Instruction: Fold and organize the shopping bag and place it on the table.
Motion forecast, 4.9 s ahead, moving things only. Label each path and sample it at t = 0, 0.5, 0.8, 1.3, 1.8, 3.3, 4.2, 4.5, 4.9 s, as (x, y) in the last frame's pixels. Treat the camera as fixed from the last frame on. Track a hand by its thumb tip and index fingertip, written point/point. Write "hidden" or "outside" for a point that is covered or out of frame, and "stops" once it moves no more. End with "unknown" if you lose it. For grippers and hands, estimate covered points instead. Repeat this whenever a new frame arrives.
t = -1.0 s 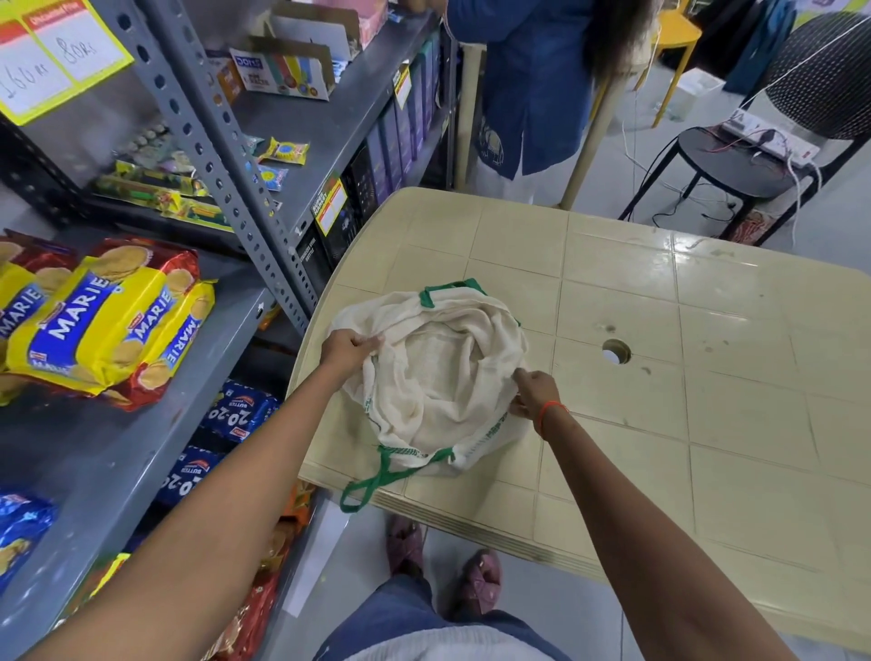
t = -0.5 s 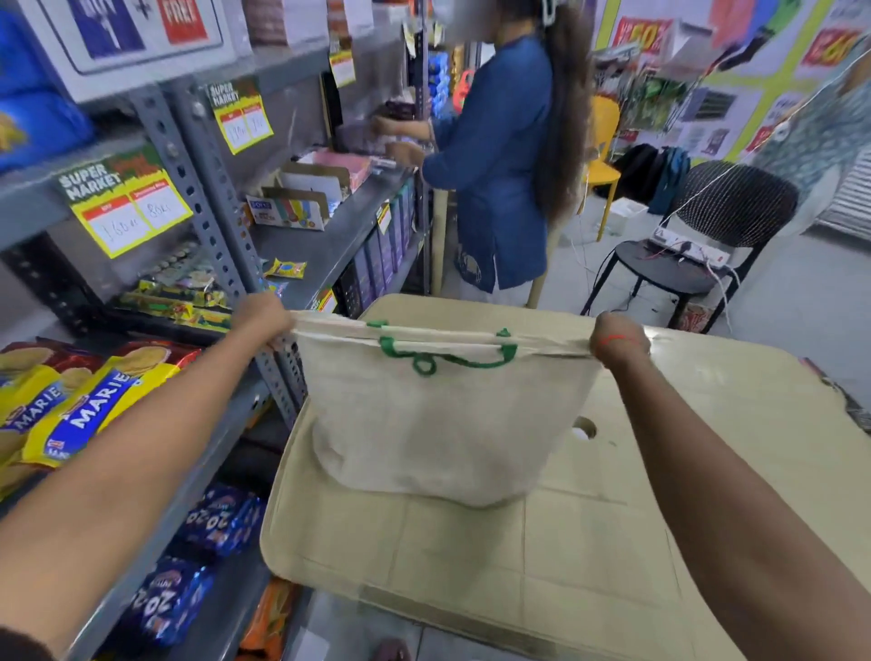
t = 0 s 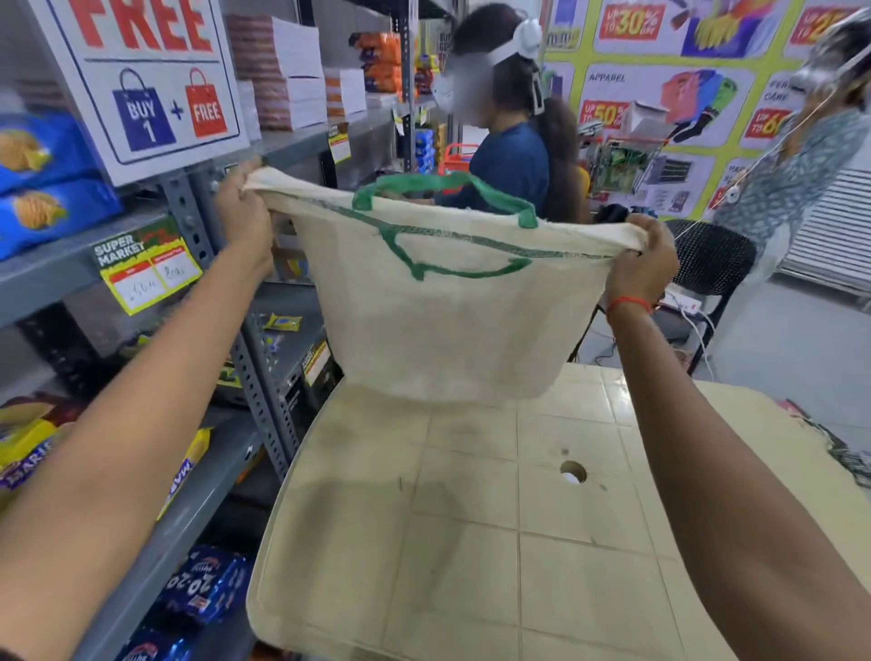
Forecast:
white cloth bag with green handles: (442, 293) (452, 434) (458, 505) (463, 491) (464, 479) (440, 517) (472, 478) (475, 475) (455, 553)
left hand: (250, 201)/(263, 166) (279, 479)/(291, 483) (271, 558)/(286, 552) (340, 424)/(344, 429) (369, 488)/(335, 480) (332, 598)/(321, 612) (451, 522)/(454, 469) (426, 509)/(434, 492) (421, 524)/(410, 527)
right hand: (636, 263)/(627, 222) (599, 463)/(602, 471) (629, 559)/(629, 574) (594, 457)/(597, 454) (487, 515)/(509, 492) (419, 639)/(436, 631) (469, 504)/(494, 468) (478, 535)/(478, 510) (489, 533)/(500, 550)

